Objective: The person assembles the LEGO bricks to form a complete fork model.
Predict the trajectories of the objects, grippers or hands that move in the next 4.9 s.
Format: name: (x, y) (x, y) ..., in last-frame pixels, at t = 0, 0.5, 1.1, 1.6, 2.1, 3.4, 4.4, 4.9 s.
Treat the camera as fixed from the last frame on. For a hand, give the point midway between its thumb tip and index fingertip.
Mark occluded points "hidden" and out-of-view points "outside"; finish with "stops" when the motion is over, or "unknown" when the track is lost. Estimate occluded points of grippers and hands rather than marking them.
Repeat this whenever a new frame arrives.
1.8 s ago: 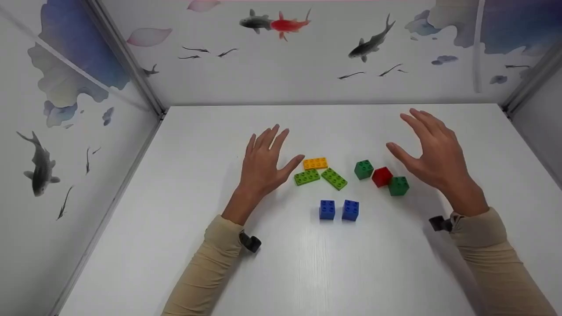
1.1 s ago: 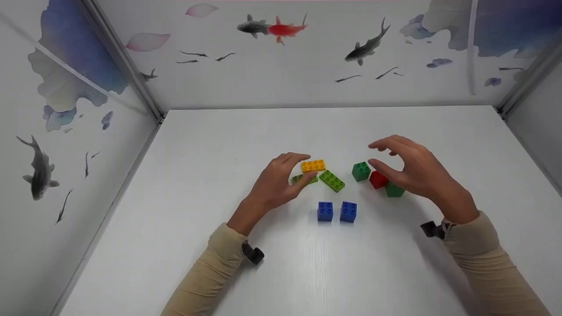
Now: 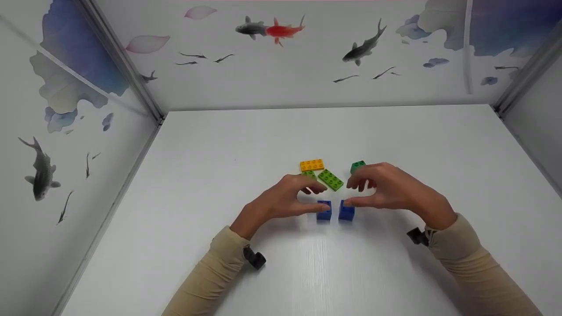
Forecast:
blue square brick: (324, 211) (324, 211) (324, 210) (325, 204) (325, 196) stops
blue square brick: (346, 211) (346, 211) (347, 210) (348, 208) (348, 193) (337, 186) (332, 186) (330, 187)
left hand: (330, 201) (331, 209) (330, 212) (331, 206) (331, 196) stops
right hand: (350, 199) (349, 210) (347, 215) (349, 212) (351, 197) (340, 190) (335, 188) (334, 191)

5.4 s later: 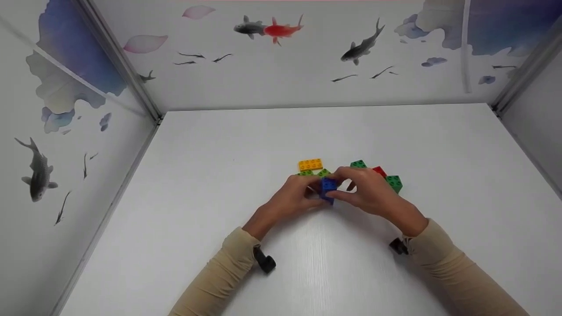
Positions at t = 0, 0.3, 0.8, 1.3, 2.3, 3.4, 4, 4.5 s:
blue square brick: (327, 197) (327, 197) (327, 197) (326, 196) (324, 188) (286, 162) stops
blue square brick: (328, 187) (329, 187) (329, 187) (328, 188) (325, 180) (284, 153) stops
left hand: (333, 194) (332, 195) (332, 194) (332, 194) (327, 190) (291, 163) (290, 164) (287, 174)

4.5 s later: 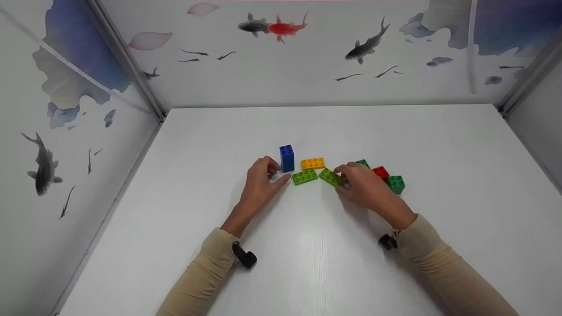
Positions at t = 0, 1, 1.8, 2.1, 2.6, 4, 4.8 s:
lime green flat plate: (305, 177) (305, 177) (306, 183) (313, 191) stops
lime green flat plate: (331, 178) (331, 187) (337, 191) stops
left hand: (290, 173) (307, 181) (306, 186) (310, 193) stops
right hand: (339, 183) (342, 189) (349, 195) (350, 195) (350, 196) (390, 179) (392, 184)

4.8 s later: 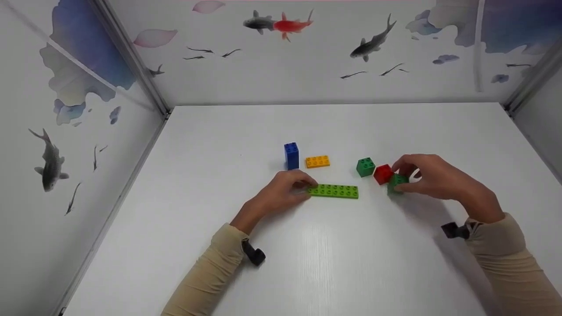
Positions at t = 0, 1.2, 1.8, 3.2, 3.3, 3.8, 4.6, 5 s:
dark green square brick: (398, 184) (356, 187) stops
right hand: (397, 182) (357, 188) (355, 189) (353, 189) (353, 189) (352, 190) (369, 168) (386, 169)

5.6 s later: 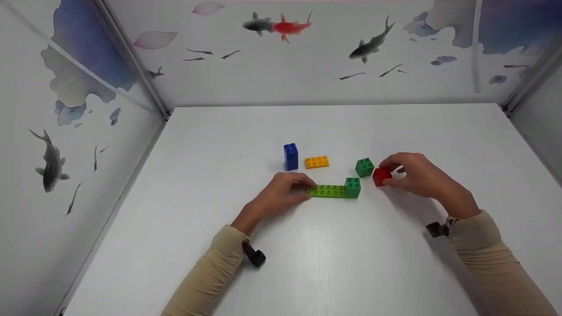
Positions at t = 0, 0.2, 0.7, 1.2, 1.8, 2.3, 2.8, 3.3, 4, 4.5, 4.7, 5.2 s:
red square brick: (382, 176) (380, 177) (372, 167) (360, 164) (342, 167) (339, 173) (336, 180) (334, 185) stops
right hand: (385, 177) (382, 177) (376, 170) (365, 165) (347, 169) (343, 176) (339, 183) (338, 187) stops

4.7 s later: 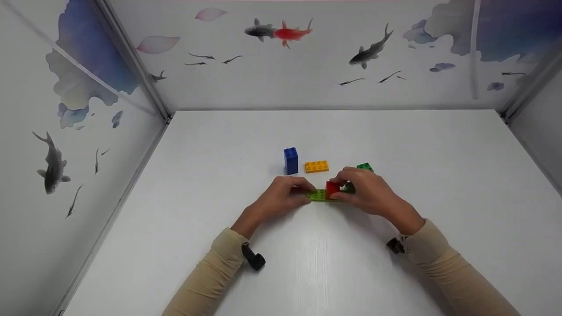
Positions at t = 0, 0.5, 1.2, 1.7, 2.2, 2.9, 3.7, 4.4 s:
dark green square brick: (364, 168) (364, 168) (364, 168) (364, 168) (364, 168) (363, 172) (359, 168) (347, 164)
right hand: (335, 193) (334, 192) (339, 182) (362, 164) (366, 165) (365, 172) (360, 168) (349, 166)

